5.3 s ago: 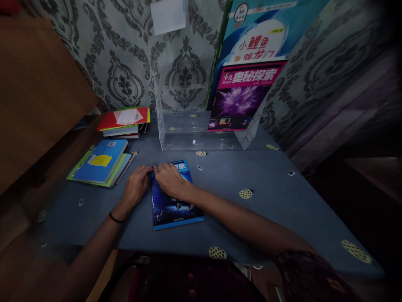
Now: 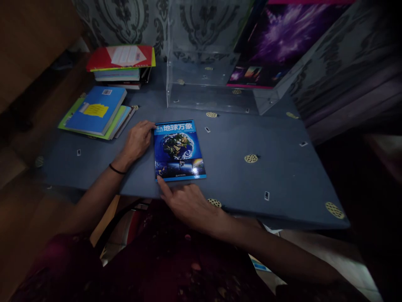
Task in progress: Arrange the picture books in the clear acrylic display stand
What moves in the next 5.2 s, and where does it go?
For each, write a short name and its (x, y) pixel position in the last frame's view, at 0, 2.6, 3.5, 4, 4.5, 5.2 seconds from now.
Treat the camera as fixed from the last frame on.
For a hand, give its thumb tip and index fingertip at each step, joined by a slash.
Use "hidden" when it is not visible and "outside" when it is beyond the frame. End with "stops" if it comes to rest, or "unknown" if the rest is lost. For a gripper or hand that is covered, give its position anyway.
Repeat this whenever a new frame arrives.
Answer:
blue picture book with Earth cover: (178, 150) (211, 113) outside (307, 13) (293, 31) (288, 35)
left hand: (149, 131)/(158, 130) (190, 117)/(187, 122) outside/(277, 9) (268, 18)/(271, 11) (262, 29)/(258, 22) (260, 34)/(252, 38)
right hand: (170, 196)/(157, 177) (248, 119)/(236, 126) unknown

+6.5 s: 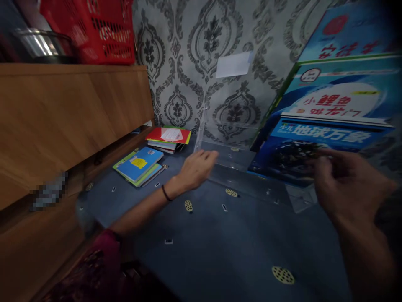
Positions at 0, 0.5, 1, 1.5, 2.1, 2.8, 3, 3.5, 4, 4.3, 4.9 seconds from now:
light blue book with yellow heart: (139, 163) (141, 163) (141, 164) (152, 183) (176, 217) (177, 218) (177, 218) (176, 216) stops
left hand: (212, 163)/(215, 160) (137, 160)/(134, 159) (137, 161)/(136, 159) (146, 179)/(148, 172) (161, 212)/(165, 204) (160, 211)/(161, 200) (160, 211)/(162, 202) (168, 202)/(171, 196) (179, 195)/(182, 182) (169, 213)/(173, 197) (170, 213)/(176, 197)
right hand: (314, 162)/(310, 150) (192, 198)/(184, 195) (175, 211)/(169, 206) (175, 209)/(167, 205) (165, 214)/(160, 207) (164, 206)/(160, 196) (168, 202)/(167, 191) (179, 196)/(175, 187) (179, 196)/(176, 186) (179, 195)/(176, 187) (204, 190)/(198, 186)

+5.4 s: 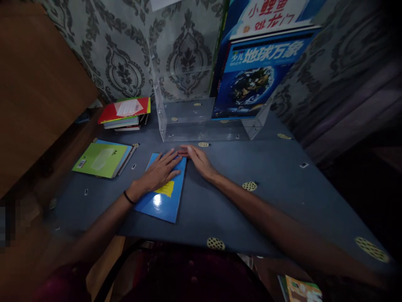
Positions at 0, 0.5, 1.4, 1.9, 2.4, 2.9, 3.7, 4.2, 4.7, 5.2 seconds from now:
light blue book with yellow heart: (163, 185) (163, 184) (160, 187) (160, 186) (160, 187) (162, 186) (166, 167) (172, 177) stops
left hand: (179, 172)/(182, 158) (179, 176)/(185, 166) (160, 232)/(174, 220) (153, 232)/(166, 220) (122, 214)/(133, 203) (147, 189)/(147, 175) (152, 165)/(154, 151) (149, 183)/(160, 178) (158, 167)/(162, 159) (159, 159)/(165, 153)
right hand: (188, 147)/(176, 146) (187, 148)/(176, 148) (183, 151)/(176, 151) (180, 154)/(174, 153) (178, 156)/(173, 154) (173, 168)/(167, 162) (184, 146)/(180, 144) (196, 198)/(184, 197) (188, 164)/(182, 158) (195, 152)/(189, 146)

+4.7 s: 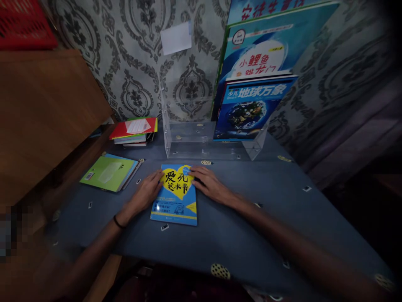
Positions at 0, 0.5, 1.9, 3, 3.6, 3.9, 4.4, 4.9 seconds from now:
left hand: (162, 182)/(165, 174) (163, 175)/(169, 170) (184, 178)/(197, 176) (178, 220)/(199, 223) (140, 224)/(156, 217) (139, 226)/(155, 217) (184, 233)/(199, 227) (191, 214)/(198, 205)
right hand: (191, 182)/(185, 175) (198, 170)/(191, 164) (200, 167)/(193, 159) (197, 171)/(192, 161) stops

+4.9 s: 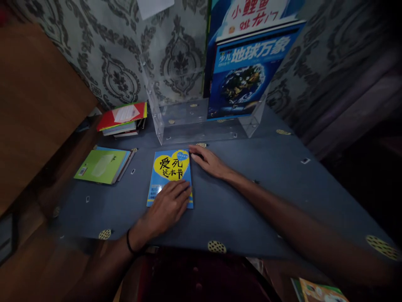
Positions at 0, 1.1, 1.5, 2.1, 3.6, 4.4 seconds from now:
left hand: (187, 198)/(194, 189) (172, 165)/(169, 153) (165, 165)/(161, 154) (163, 164)/(161, 155) (177, 170)/(180, 155) (183, 228)/(200, 210)
right hand: (191, 155)/(185, 147) (191, 158)/(184, 151) (186, 169)/(182, 159) (185, 168)/(181, 158) (184, 147)/(179, 143) (183, 150)/(178, 145)

